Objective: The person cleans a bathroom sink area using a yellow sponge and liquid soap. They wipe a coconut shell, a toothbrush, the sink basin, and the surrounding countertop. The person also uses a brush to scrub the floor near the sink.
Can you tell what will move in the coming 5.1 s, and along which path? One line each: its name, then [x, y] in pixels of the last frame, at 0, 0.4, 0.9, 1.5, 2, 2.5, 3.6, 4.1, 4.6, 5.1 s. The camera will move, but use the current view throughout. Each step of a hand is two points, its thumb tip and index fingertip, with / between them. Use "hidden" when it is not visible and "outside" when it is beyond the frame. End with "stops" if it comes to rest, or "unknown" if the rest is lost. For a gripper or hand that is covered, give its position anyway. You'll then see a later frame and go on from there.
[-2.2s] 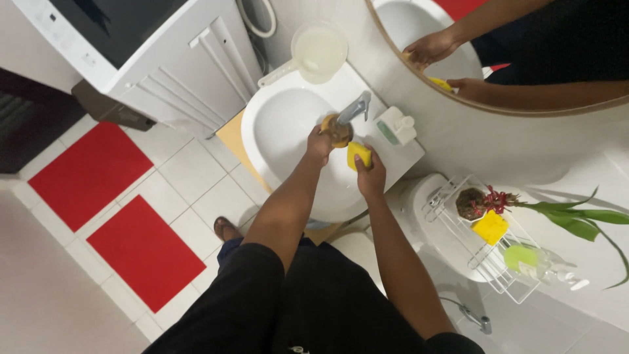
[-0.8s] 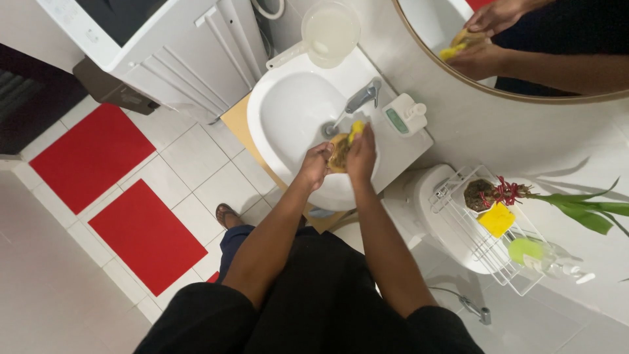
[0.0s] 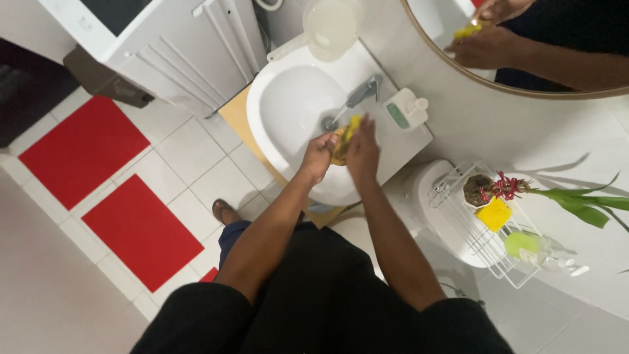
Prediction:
brown coconut shell bowl: [340, 146] [339, 149] [328, 142] [332, 137] [332, 138] [328, 130] [304, 157] [308, 144] [312, 154] [312, 147]
yellow sponge with green scouring side: [353, 129] [357, 129] [368, 144] [343, 143] [353, 139] [339, 162] [346, 112] [338, 140] [368, 102] [339, 132]
left hand: [337, 134]/[345, 133] [328, 142]/[338, 137] [317, 143]/[329, 129] [323, 122]/[328, 111] [317, 120]/[327, 111] [328, 124]/[325, 118] [296, 149]/[294, 145] [292, 134]/[299, 129] [299, 144]/[306, 140] [294, 140]/[300, 135]
right hand: [357, 135]/[363, 118] [360, 132]/[361, 123] [396, 134]/[369, 126] [335, 146]/[347, 147] [349, 139]/[355, 142] [333, 158]/[340, 159] [344, 101]/[346, 106] [333, 146]/[339, 133] [370, 101]/[379, 98] [338, 133]/[346, 128]

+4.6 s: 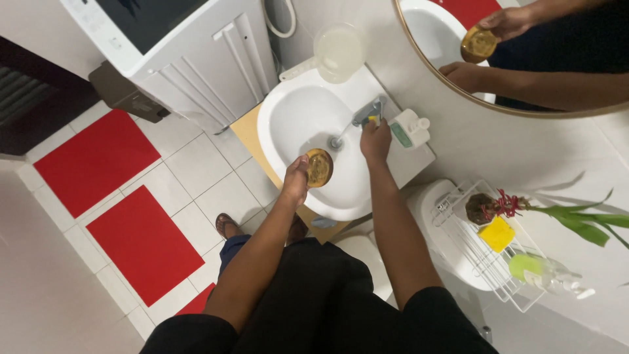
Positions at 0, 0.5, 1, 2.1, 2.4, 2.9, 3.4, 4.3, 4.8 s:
brown coconut shell bowl: [316, 168] [317, 161] [328, 169] [335, 147] [331, 146] [332, 158] [336, 153] [337, 153] [329, 148]
yellow sponge with green scouring side: [371, 121] [343, 147] [345, 153] [332, 161] [331, 160] [347, 143] [339, 149] [352, 132] [344, 155]
left hand: [304, 157]/[311, 154] [300, 153]/[305, 150] [321, 161]/[329, 162] [320, 139]/[331, 139] [315, 139]/[325, 137] [320, 147]/[329, 144] [323, 145]/[333, 148] [323, 149]/[334, 150] [310, 144]/[317, 137]
right hand: [373, 120]/[382, 118] [342, 148]/[350, 144] [344, 152]/[346, 149] [327, 160]/[329, 162] [329, 159]/[330, 160] [348, 140]/[348, 141] [344, 144]/[343, 143] [357, 130]/[356, 130] [344, 155]/[344, 155]

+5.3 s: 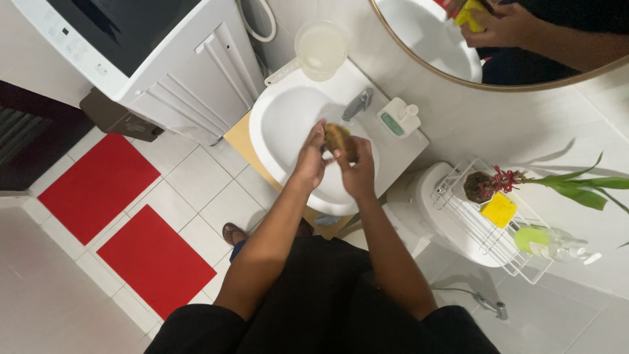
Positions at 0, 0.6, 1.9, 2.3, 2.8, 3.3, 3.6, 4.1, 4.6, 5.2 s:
brown coconut shell bowl: [340, 143] [320, 153] [318, 138] [318, 153] [317, 149] [320, 154] [313, 144] [310, 132] [306, 145] [313, 145]
yellow sponge with green scouring side: [333, 154] [330, 158] [305, 151] [324, 131] [307, 158] [324, 136] [322, 126] [302, 140] [310, 130] [360, 147]
left hand: [320, 128]/[324, 118] [295, 132]/[330, 124] [294, 115]/[327, 115] [300, 121]/[334, 122] [292, 126]/[324, 125] [314, 129]/[318, 123] [303, 119]/[319, 113] [299, 113]/[315, 109] [299, 119]/[312, 116] [307, 144]/[308, 122]
right hand: [336, 151]/[348, 137] [326, 164]/[331, 151] [307, 152]/[303, 149] [329, 136]/[327, 135] [307, 159]/[308, 159] [330, 143]/[330, 144] [327, 134]/[325, 134] [306, 146]/[303, 147] [301, 159]/[299, 160] [366, 142]/[365, 138]

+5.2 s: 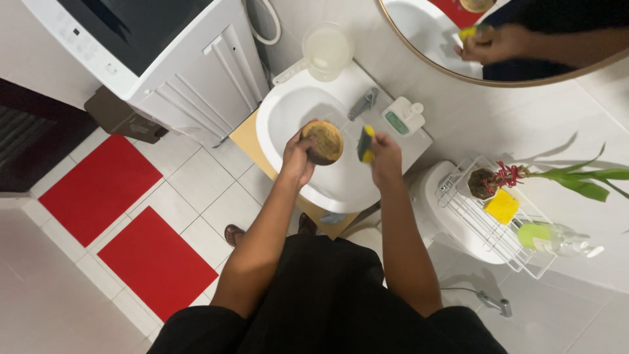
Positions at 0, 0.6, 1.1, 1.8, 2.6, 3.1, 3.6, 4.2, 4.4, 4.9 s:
brown coconut shell bowl: [321, 143] [343, 170] [337, 151] [320, 142] [343, 125] [346, 141] [334, 131] [340, 145] [337, 156] [331, 155]
yellow sponge with green scouring side: [367, 145] [360, 167] [357, 152] [347, 160] [365, 176] [362, 153] [353, 147] [354, 149] [343, 145] [336, 141]
left hand: [315, 141]/[316, 120] [307, 174]/[305, 169] [275, 194]/[277, 192] [317, 140]/[316, 139] [336, 126]/[335, 122] [337, 130]/[335, 135] [334, 120]/[330, 126] [332, 139]/[335, 138] [334, 142]/[342, 139] [325, 145]/[334, 144]
right hand: [373, 140]/[372, 136] [345, 172]/[355, 163] [346, 152]/[356, 151] [339, 148]/[341, 152] [359, 171]/[365, 165] [354, 144]/[365, 140] [343, 149]/[353, 133] [351, 155]/[363, 139] [337, 147]/[339, 135] [340, 146]/[343, 130]

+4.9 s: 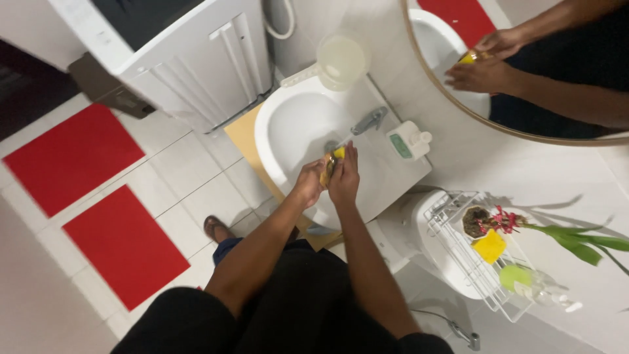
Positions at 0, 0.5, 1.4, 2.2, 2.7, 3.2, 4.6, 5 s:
brown coconut shell bowl: [329, 169] [338, 148] [333, 155] [336, 154] [321, 160] [329, 160] [330, 175] [332, 168]
yellow sponge with green scouring side: [337, 155] [325, 155] [335, 159] [359, 149] [339, 175] [324, 173] [339, 185] [337, 176]
left hand: [325, 158]/[334, 158] [330, 141]/[339, 144] [318, 146]/[329, 149] [317, 140]/[330, 140] [316, 142]/[330, 135] [321, 139]/[337, 132] [314, 167]/[308, 162] [277, 185]/[280, 183]
right hand: [341, 161]/[346, 145] [326, 161]/[331, 144] [326, 160]/[328, 148] [356, 145]/[364, 140] [332, 179]/[337, 166] [322, 176]/[325, 171] [326, 183]/[325, 173] [329, 179]/[333, 172]

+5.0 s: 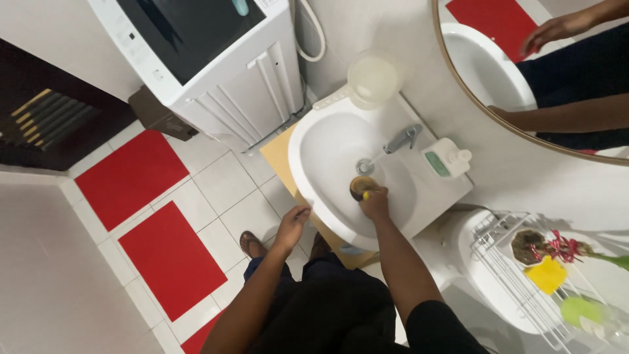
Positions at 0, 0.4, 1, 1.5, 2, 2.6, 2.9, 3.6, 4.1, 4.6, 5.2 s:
brown coconut shell bowl: [363, 188] [363, 171] [367, 167] [375, 162] [376, 161] [375, 161] [375, 161] [379, 178] [427, 203] [431, 203] [434, 202]
yellow sponge with green scouring side: [368, 196] [372, 185] [383, 170] [384, 174] [388, 182] [384, 178] [384, 177] [389, 187] [429, 228] [432, 226] [429, 237]
left hand: [307, 208]/[311, 206] [291, 227]/[295, 224] [294, 235]/[299, 231] [353, 174]/[350, 171] [369, 162]/[367, 158] [363, 163]/[358, 164] [371, 161]/[365, 161] [360, 182]/[352, 183] [326, 216]/[329, 215] [318, 222]/[322, 220] [316, 217]/[319, 211]
right hand: [360, 199]/[364, 192] [369, 179]/[380, 178] [380, 157]/[385, 159] [381, 166]/[381, 165] [382, 172]/[398, 165] [382, 164]/[384, 164] [377, 174]/[380, 167] [386, 185]/[388, 185] [435, 214]/[439, 222] [435, 213]/[444, 216] [433, 224]/[449, 231]

